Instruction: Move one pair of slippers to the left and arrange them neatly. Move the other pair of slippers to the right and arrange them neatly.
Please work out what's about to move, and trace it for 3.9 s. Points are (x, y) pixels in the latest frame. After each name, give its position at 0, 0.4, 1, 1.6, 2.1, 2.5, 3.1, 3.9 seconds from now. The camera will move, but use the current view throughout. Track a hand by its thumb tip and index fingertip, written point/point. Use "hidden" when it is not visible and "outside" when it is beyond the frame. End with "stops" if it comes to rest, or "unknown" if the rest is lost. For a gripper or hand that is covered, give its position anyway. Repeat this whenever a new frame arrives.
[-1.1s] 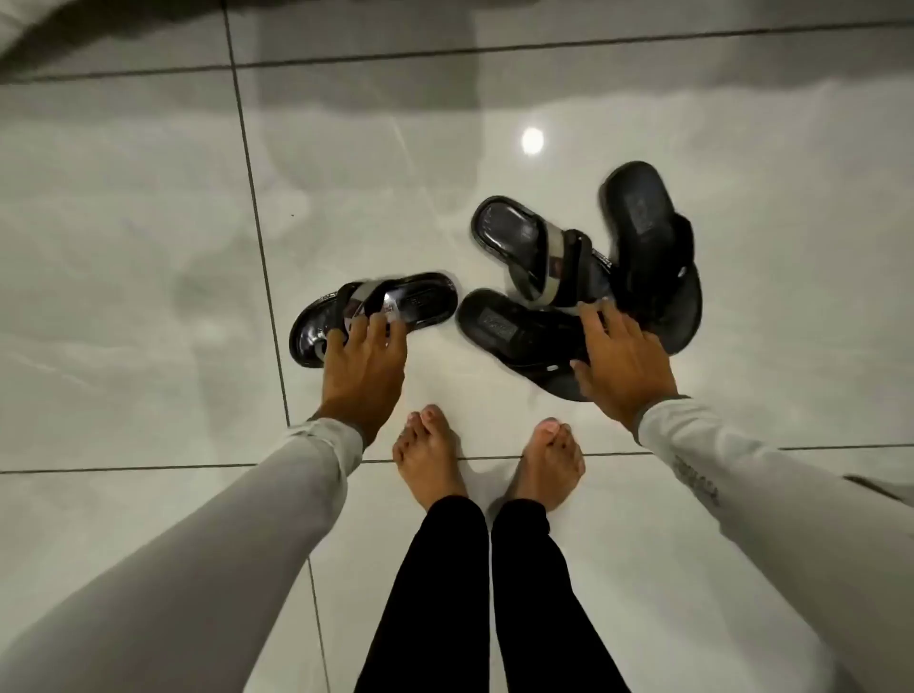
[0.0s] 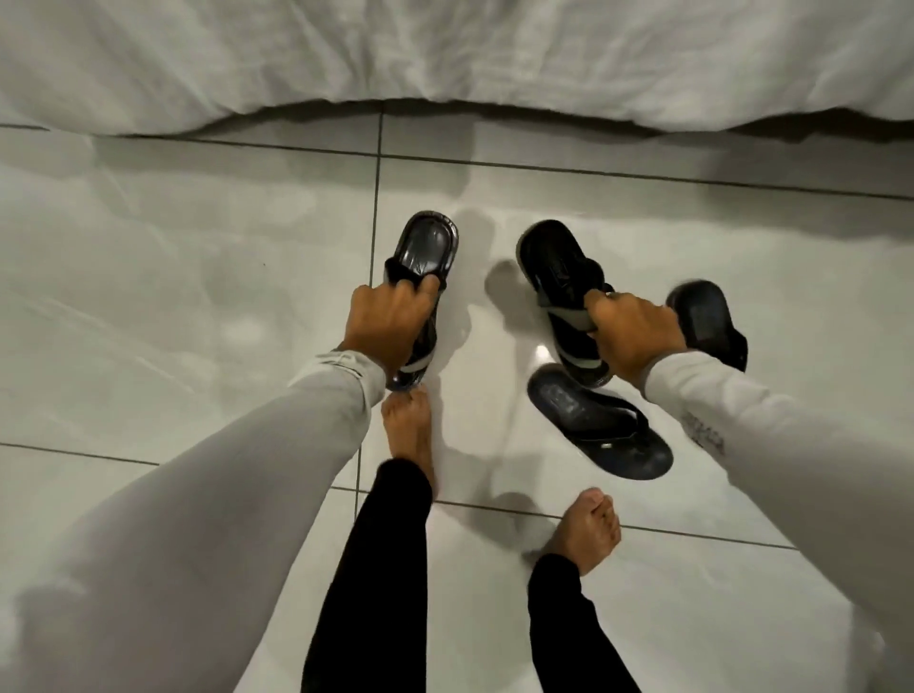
black sandal with grey straps: (418, 299) (404, 260) (400, 242) stops
black sandal with grey straps: (567, 302) (474, 258) (477, 247) stops
black flip-flop: (600, 421) (600, 421) (600, 421) (603, 421) (649, 351) (720, 279) (751, 281) (736, 274)
black flip-flop: (710, 333) (710, 333) (710, 333) (717, 364) (769, 320) (809, 278) (838, 285) (820, 275)
left hand: (392, 341)/(406, 302) (386, 265)/(387, 254) (455, 331)/(463, 314) (649, 438)/(631, 423) (671, 372)/(675, 340) (724, 324)/(748, 290) (732, 331)/(766, 297) (461, 322)/(471, 261)
right hand: (604, 331)/(600, 310) (483, 264)/(488, 237) (621, 373)/(625, 332) (733, 415)/(708, 391) (758, 365)/(746, 351) (799, 330)/(783, 307) (817, 342)/(801, 316) (593, 319)/(608, 256)

